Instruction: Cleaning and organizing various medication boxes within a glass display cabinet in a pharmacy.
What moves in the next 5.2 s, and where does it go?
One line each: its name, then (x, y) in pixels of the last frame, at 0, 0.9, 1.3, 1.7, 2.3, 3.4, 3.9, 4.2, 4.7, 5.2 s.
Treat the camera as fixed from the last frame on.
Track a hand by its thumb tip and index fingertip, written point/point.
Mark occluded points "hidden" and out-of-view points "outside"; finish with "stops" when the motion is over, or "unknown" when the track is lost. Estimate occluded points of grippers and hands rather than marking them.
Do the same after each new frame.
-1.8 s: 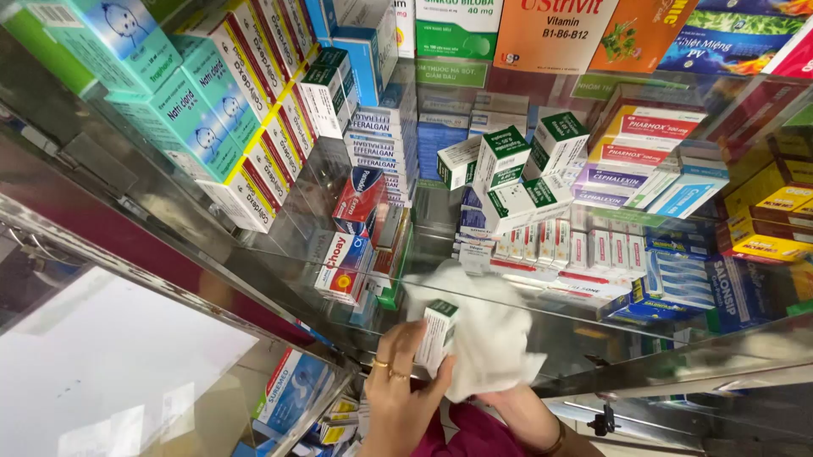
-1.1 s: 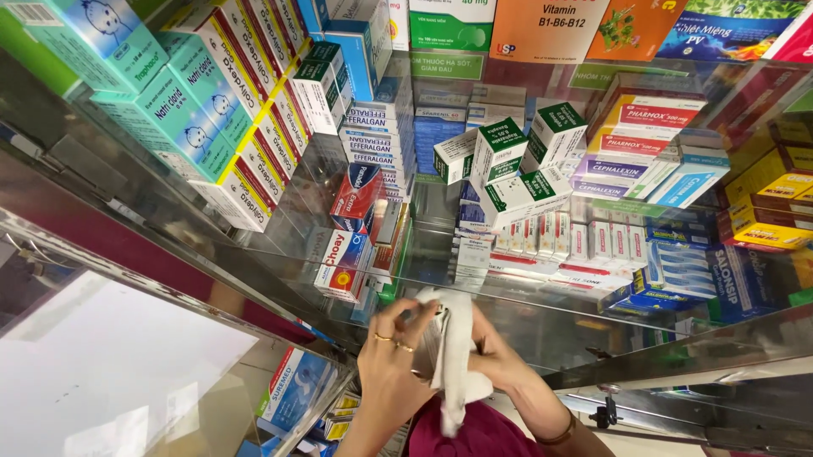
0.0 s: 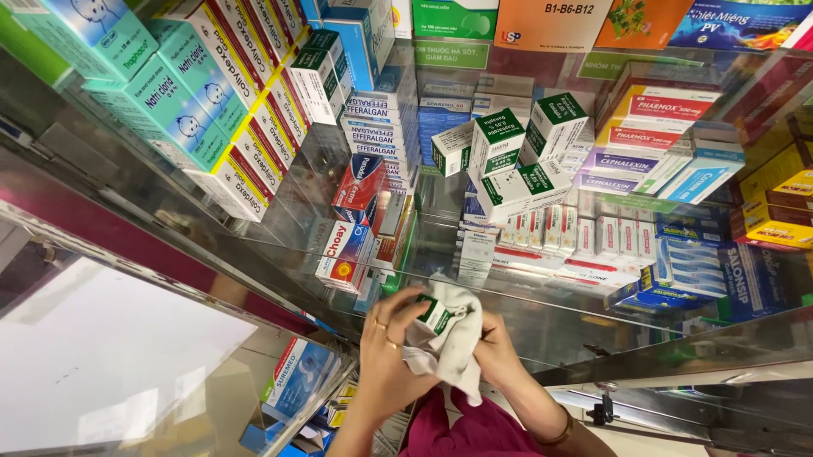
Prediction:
white cleaning cloth: (455, 343) (453, 322) (458, 328) (467, 324) (472, 318) (461, 343) (456, 345) (458, 343) (458, 343) (462, 353)
small green and white medicine box: (433, 319) (304, 123) (303, 86) (302, 93) stops
small green and white medicine box: (452, 149) (452, 149) (452, 149) (452, 149) (383, 203) (440, 332) (441, 329) (441, 329) (440, 329) (437, 321)
left hand: (432, 352)/(419, 306) (324, 127)/(289, 98) (313, 109)/(281, 58) (400, 150)/(379, 104) (378, 222)/(358, 170) (457, 367)/(442, 309) (464, 355)/(436, 310) (464, 359)/(444, 319) (466, 355)/(442, 312) (436, 351)/(429, 309)
right hand: (454, 334)/(447, 326) (460, 316)/(455, 304) (465, 318)/(458, 305) (474, 311)/(462, 301) (487, 302)/(469, 288) (461, 326)/(451, 307) (453, 338)/(449, 299) (451, 341)/(451, 304) (460, 321)/(447, 314) (461, 324)/(450, 318)

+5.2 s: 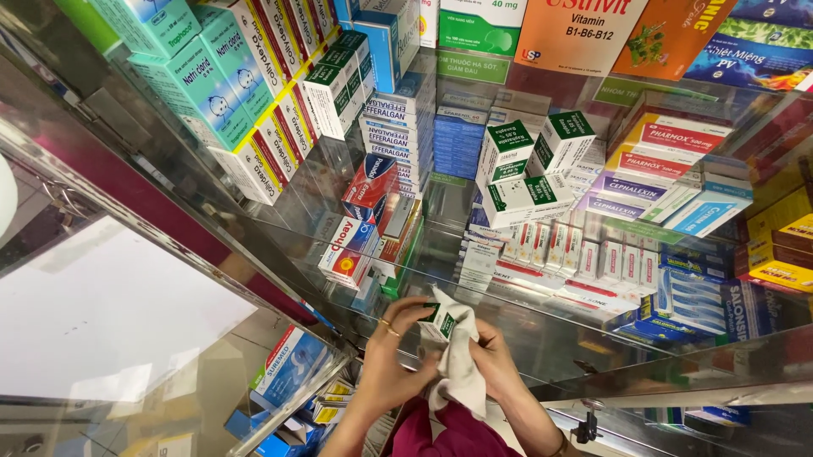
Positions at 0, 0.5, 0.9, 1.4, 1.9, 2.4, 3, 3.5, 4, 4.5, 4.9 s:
white cleaning cloth: (460, 362) (458, 335) (462, 334) (461, 334) (464, 334) (465, 334) (469, 358) (467, 369) (473, 361) (476, 362) (462, 361)
small green and white medicine box: (438, 324) (368, 318) (314, 176) (322, 113) stops
small green and white medicine box: (506, 152) (506, 152) (506, 152) (506, 152) (506, 152) (505, 157) (429, 334) (457, 332) stops
left hand: (435, 354)/(431, 311) (376, 331)/(340, 314) (328, 179)/(296, 152) (333, 130)/(315, 104) (422, 153)/(400, 118) (505, 168)/(511, 130) (429, 351)/(417, 333) (442, 368)/(449, 320) (442, 381)/(456, 320) (461, 381)/(458, 320) (451, 363)/(456, 317)
right hand: (461, 333)/(451, 326) (467, 325)/(460, 314) (471, 318)/(463, 301) (471, 320)/(465, 302) (477, 317)/(468, 301) (482, 315)/(473, 297) (465, 330)/(443, 315) (460, 345)/(463, 312) (475, 330)/(468, 311) (482, 317)/(470, 311) (458, 363)/(459, 311)

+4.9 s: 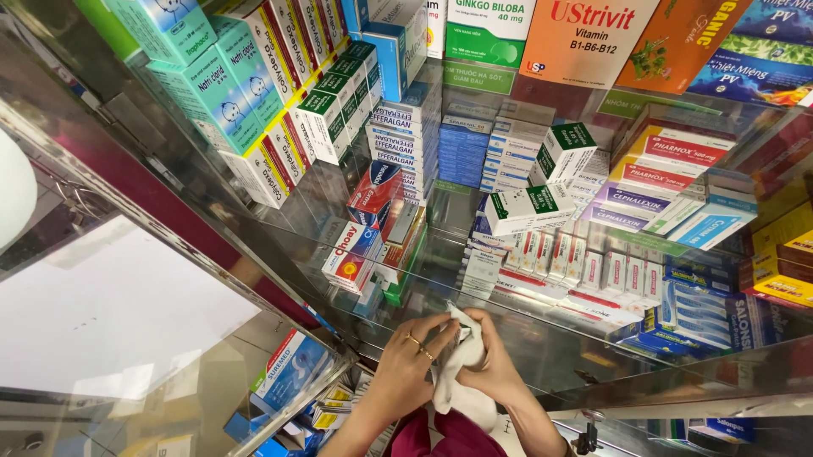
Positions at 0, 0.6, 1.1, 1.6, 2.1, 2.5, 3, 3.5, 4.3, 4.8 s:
white cleaning cloth: (461, 368) (462, 374) (465, 386) (465, 372) (467, 363) (470, 364) (472, 365) (476, 363) (498, 367) (463, 362)
small green and white medicine box: (459, 334) (452, 334) (446, 334) (371, 325) (308, 161) (313, 143) (306, 151) stops
small green and white medicine box: (527, 207) (527, 207) (527, 207) (527, 207) (527, 207) (527, 207) (527, 207) (526, 217) (476, 354) (463, 320)
left hand: (449, 369)/(455, 323) (470, 386)/(457, 326) (437, 369)/(424, 319) (379, 342)/(344, 327) (323, 183)/(291, 152) (329, 173)/(296, 130) (415, 208)/(388, 168) (504, 244)/(508, 188) (473, 371)/(456, 362) (456, 367)/(453, 332)
right hand: (457, 371)/(459, 318) (483, 330)/(459, 329) (463, 350)/(453, 345) (467, 344)/(460, 331) (476, 327)/(467, 319) (479, 328)/(469, 318) (483, 327)/(472, 317) (498, 321)/(474, 317) (495, 314)/(477, 310) (454, 345)/(471, 306)

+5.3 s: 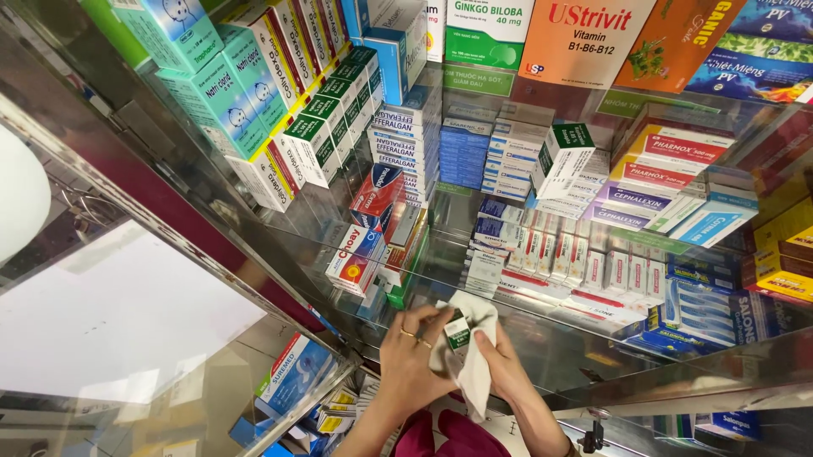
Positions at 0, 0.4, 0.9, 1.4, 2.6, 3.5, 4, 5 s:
white cleaning cloth: (471, 358) (468, 369) (463, 374) (458, 365) (457, 345) stops
small green and white medicine box: (457, 336) (464, 332) (456, 331) (453, 320) (360, 326) (341, 216) (299, 170) (293, 176)
left hand: (459, 365)/(450, 309) (466, 362)/(450, 319) (448, 350)/(448, 313) (444, 349)/(445, 322) (364, 328)/(330, 300) (368, 235)/(325, 198) (319, 191)/(282, 162) (541, 216)/(543, 129)
right hand: (478, 332)/(472, 313) (457, 344)/(466, 320) (454, 351)/(458, 310) (452, 342)/(451, 329) (470, 330)/(465, 325) stops

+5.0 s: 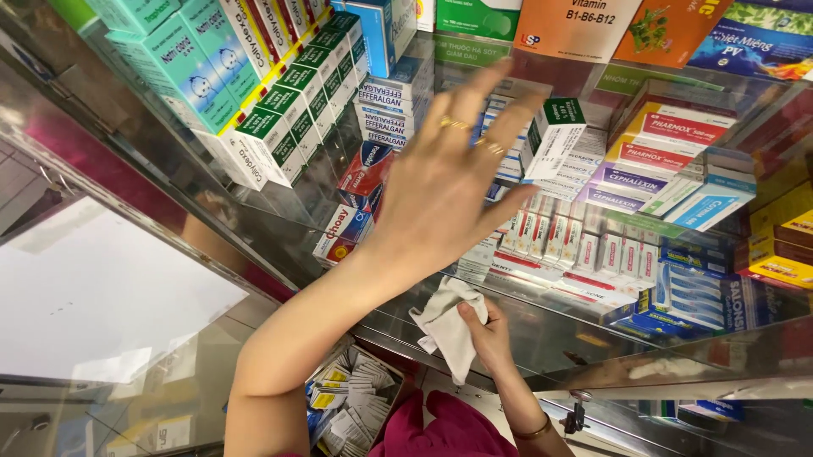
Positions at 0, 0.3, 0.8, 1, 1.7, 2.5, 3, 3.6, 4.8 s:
white cleaning cloth: (448, 322) (447, 323) (453, 313) (463, 306) (457, 324) (447, 342) (449, 334) (450, 339) (428, 351)
small green and white medicine box: (554, 136) (571, 142) (381, 313) (399, 311) (427, 304) (439, 292) (451, 286) hidden (415, 316)
left hand: (532, 188)/(538, 92) (560, 169)/(575, 105) (379, 320)/(361, 296) (388, 299)/(384, 282) (414, 289)/(415, 278) (431, 323)/(434, 286) (464, 364)/(451, 307) (442, 345)/(418, 297) (438, 345)/(410, 311)
right hand: (463, 305)/(457, 299) (464, 306)/(458, 299) (493, 293)/(471, 286) (523, 286)/(482, 270) (465, 292)/(443, 285) (439, 314)/(440, 289) (461, 299)/(439, 310) (432, 339)/(440, 285) (424, 332)/(421, 293)

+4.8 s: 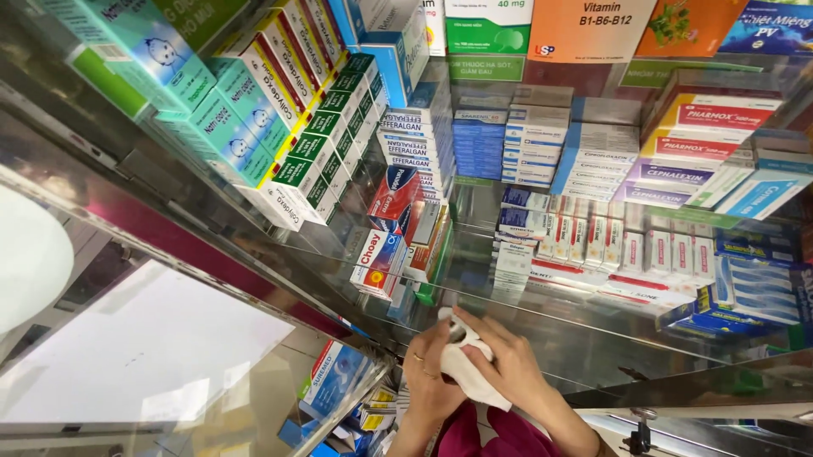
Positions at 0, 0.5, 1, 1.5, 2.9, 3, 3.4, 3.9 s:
white cleaning cloth: (473, 368) (476, 357) (481, 374) (488, 387) (475, 358) (476, 358) (471, 369) (482, 377)
small green and white medicine box: (455, 334) (465, 335) (475, 336) (466, 341) (260, 225) (266, 214) (282, 208) (282, 208)
left hand: (482, 361)/(450, 330) (485, 376)/(448, 330) (489, 387)/(464, 332) (483, 378)/(453, 322) (288, 235)/(234, 223) (288, 237)/(240, 222) (306, 235)/(269, 223) (445, 371)/(428, 333)
right hand: (466, 349)/(459, 309) (472, 339)/(471, 324) (493, 345)/(470, 328) (489, 347)/(475, 313) (478, 337)/(474, 331) (476, 341)/(472, 333) (470, 353)/(467, 339) (481, 368)/(472, 350)

